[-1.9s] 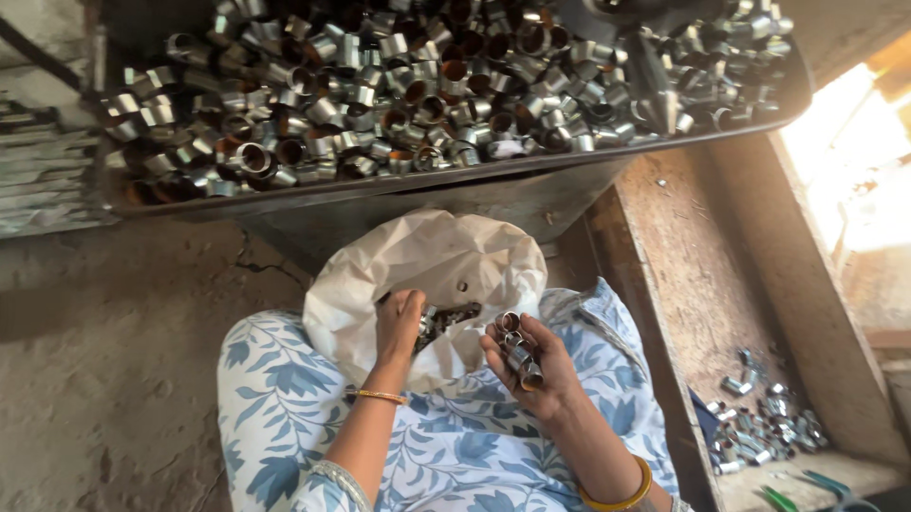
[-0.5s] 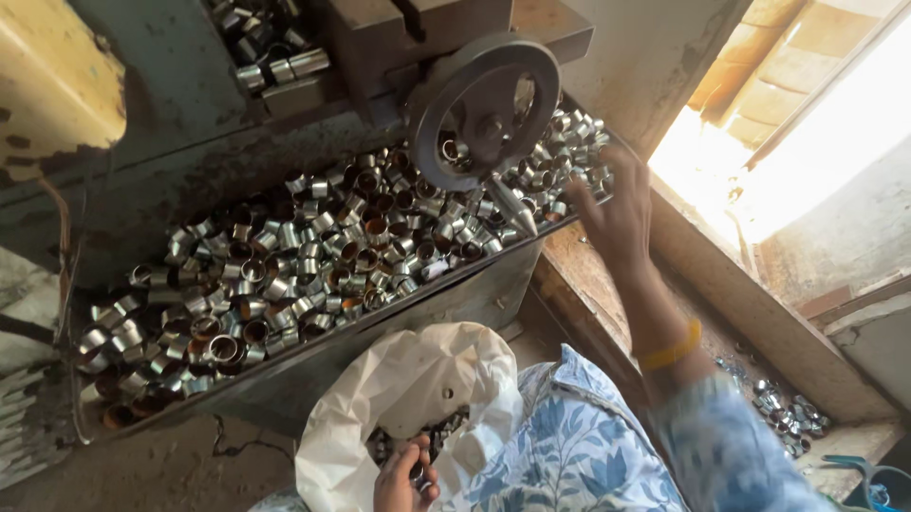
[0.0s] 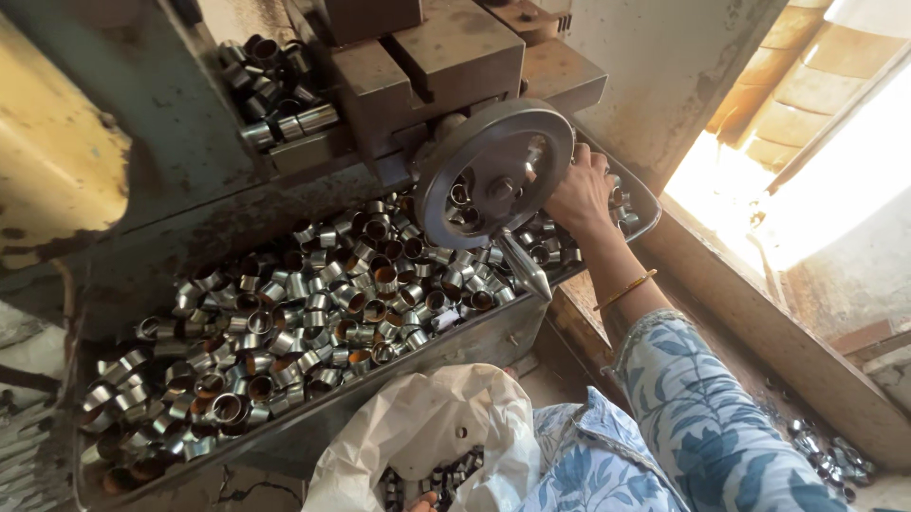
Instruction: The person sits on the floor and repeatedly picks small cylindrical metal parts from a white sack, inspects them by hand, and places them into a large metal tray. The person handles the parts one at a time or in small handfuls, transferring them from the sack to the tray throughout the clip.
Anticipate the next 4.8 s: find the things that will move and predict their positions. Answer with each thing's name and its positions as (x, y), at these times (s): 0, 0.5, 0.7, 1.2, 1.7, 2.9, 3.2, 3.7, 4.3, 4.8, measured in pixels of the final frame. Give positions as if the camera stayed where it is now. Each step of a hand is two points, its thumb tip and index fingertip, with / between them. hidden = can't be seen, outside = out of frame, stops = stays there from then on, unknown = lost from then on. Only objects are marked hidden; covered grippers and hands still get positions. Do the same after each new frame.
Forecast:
handful of shiny metal sleeves: (589, 171) (608, 149) (634, 144) (473, 478) outside outside (495, 480) (640, 407) (758, 423) (711, 466)
right hand: (526, 177)/(546, 151) (613, 116)/(608, 126) (674, 103)/(639, 125) (481, 429)/(475, 435) outside (474, 455)/(463, 493) (497, 414)/(482, 468) (661, 348)/(624, 380) (801, 376)/(741, 388) (740, 416)/(672, 426)

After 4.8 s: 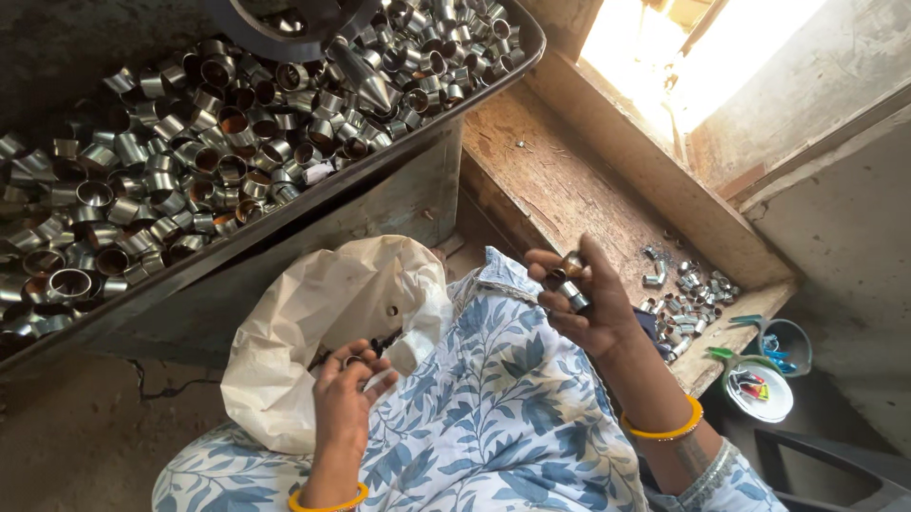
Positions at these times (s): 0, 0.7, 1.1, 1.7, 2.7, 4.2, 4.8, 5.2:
handful of shiny metal sleeves: (568, 282) (606, 289) (413, 359) (394, 395) (326, 428) (322, 401) (321, 390) hidden
handful of shiny metal sleeves: hidden hidden hidden hidden (466, 12) (361, 361) (393, 338) (377, 369)
left hand: (365, 368)/(361, 345) (384, 376)/(391, 352) (384, 352)/(425, 343) (368, 367)/(400, 351) (299, 407)/(319, 387) (296, 370)/(329, 345) (289, 370)/(312, 349) (364, 352)/(350, 329)
right hand: (590, 236)/(538, 255) (637, 237)/(569, 258) (414, 318)/(386, 322) (528, 259)/(514, 239) (439, 51)/(422, 2) (352, 342)/(336, 345) (379, 314)/(376, 319) (374, 336)/(359, 366)

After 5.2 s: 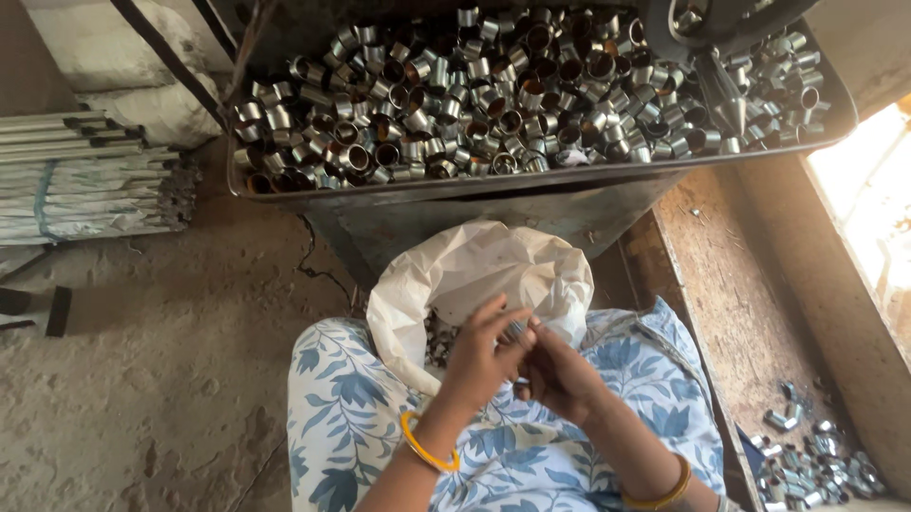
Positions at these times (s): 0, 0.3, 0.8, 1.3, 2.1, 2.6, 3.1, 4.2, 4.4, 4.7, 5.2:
handful of shiny metal sleeves: (524, 356) (533, 348) (541, 349) (539, 354) (535, 353) hidden hidden hidden hidden hidden hidden
handful of shiny metal sleeves: hidden hidden (321, 123) (285, 118) (472, 297) (474, 323) (478, 337) (488, 343) (488, 345) (485, 346) (476, 325)
handful of shiny metal sleeves: hidden hidden hidden hidden hidden hidden hidden hidden (631, 89) (626, 89) (663, 65)
left hand: (533, 336)/(526, 309) (536, 328)/(520, 282) (375, 152)/(337, 108) (273, 100)/(267, 96) (443, 291)/(462, 280) (478, 321)/(476, 312) (477, 341)/(480, 328) (480, 348)/(491, 329) (485, 349)/(493, 333) (484, 349)/(491, 335) (474, 329)/(485, 314)
right hand: (537, 326)/(509, 343) (553, 313)/(533, 328) (546, 316)/(528, 332) (540, 317)/(522, 333) (541, 318)/(519, 334) (623, 296)/(606, 289) outside (617, 113)/(670, 54) (554, 126)/(618, 38) (589, 102)/(618, 53) (646, 56)/(656, 54)

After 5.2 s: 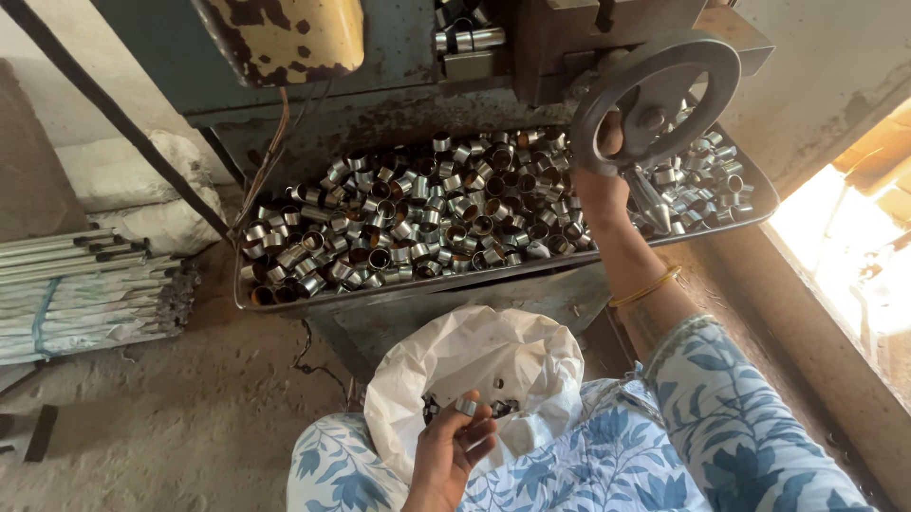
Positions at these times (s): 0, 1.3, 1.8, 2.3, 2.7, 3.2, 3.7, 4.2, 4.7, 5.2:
handful of shiny metal sleeves: (591, 159) (486, 387) (545, 361) (559, 393) (551, 407) (552, 413) (535, 418) (540, 425) (542, 431) (544, 432)
handful of shiny metal sleeves: hidden hidden hidden (346, 241) (343, 236) (329, 224) (471, 383) hidden hidden hidden
left hand: (464, 412)/(473, 395) (462, 380)/(482, 383) (453, 380)/(453, 358) (412, 259)/(358, 224) (376, 243)/(361, 236) (320, 208)/(316, 206) (454, 365)/(462, 363) (455, 378)/(450, 377) (342, 251)/(274, 231) (324, 247)/(294, 223)
right hand: (576, 155)/(584, 151) (495, 379)/(469, 367) (551, 354)/(528, 341) (557, 375)/(539, 374) (548, 383)/(533, 394) (553, 392)/(537, 398) (536, 399)/(515, 404) (538, 405)/(523, 411) (536, 409)/(525, 417) (536, 412)/(525, 421)

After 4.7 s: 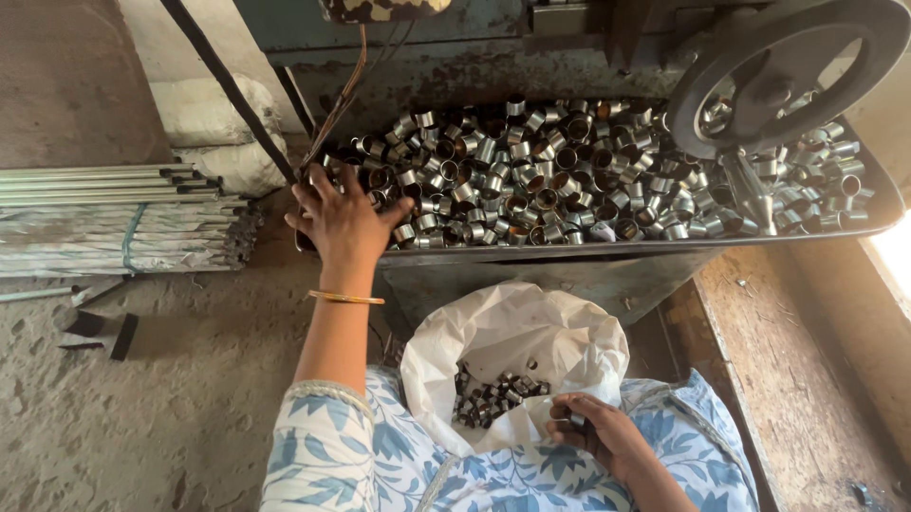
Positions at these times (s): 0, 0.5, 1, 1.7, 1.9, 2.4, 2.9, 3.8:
handful of shiny metal sleeves: (575, 418) (577, 420) (578, 414) (548, 373) (534, 375) hidden hidden hidden
handful of shiny metal sleeves: (342, 189) (348, 179) (323, 158) (500, 328) (491, 347) (504, 365) (539, 402) hidden
left hand: (406, 202)/(345, 172) (390, 195)/(364, 167) (335, 152)/(313, 137) (478, 306)/(503, 287) (471, 328)/(507, 309) (492, 341)/(502, 349) (528, 392)/(528, 373) (524, 385)/(535, 371)
right hand: (573, 395)/(559, 401) (572, 398)/(558, 404) (573, 395)/(557, 401) (564, 350)/(531, 351) (556, 368)/(531, 360) (552, 386)/(537, 373) (549, 382)/(531, 391) (528, 397)/(510, 386)

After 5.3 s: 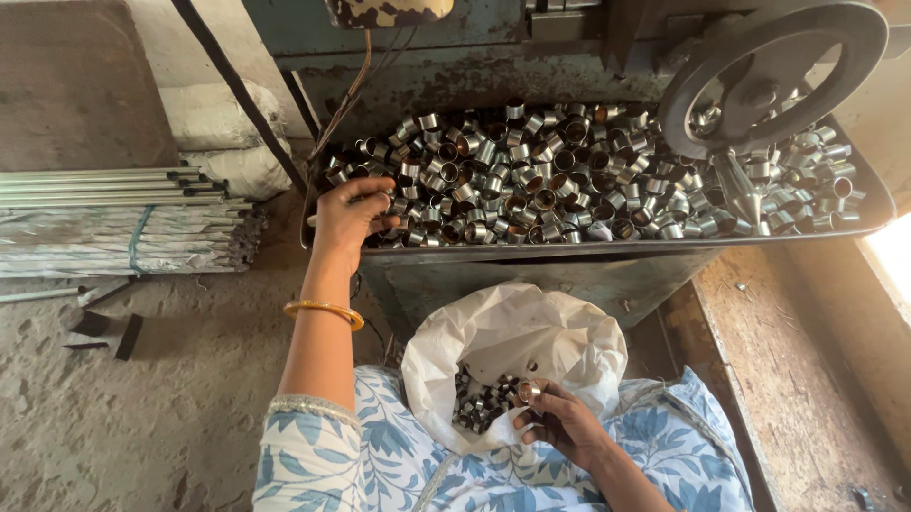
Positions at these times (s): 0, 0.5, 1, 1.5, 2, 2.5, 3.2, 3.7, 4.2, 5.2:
handful of shiny metal sleeves: (382, 208) (537, 395) (540, 408) (541, 408) (542, 405) (543, 404) (546, 403) stops
handful of shiny metal sleeves: hidden hidden hidden (342, 186) (339, 190) (356, 187) (497, 365) hidden hidden hidden
handful of shiny metal sleeves: hidden hidden hidden hidden hidden hidden hidden hidden (349, 202) (370, 172)
left hand: (390, 196)/(394, 182) (538, 414)/(542, 375) (404, 250)/(398, 235) (370, 234)/(353, 192) (360, 219)/(354, 200) (361, 181)/(358, 173) (486, 349)/(499, 350) (482, 358)/(481, 359) (377, 223)/(373, 204) (409, 184)/(372, 151)
right hand: (532, 394)/(524, 391) (552, 379)/(530, 383) (549, 383)/(530, 384) (544, 386)/(532, 380) (543, 384)/(530, 377) (542, 386)/(533, 378) stops

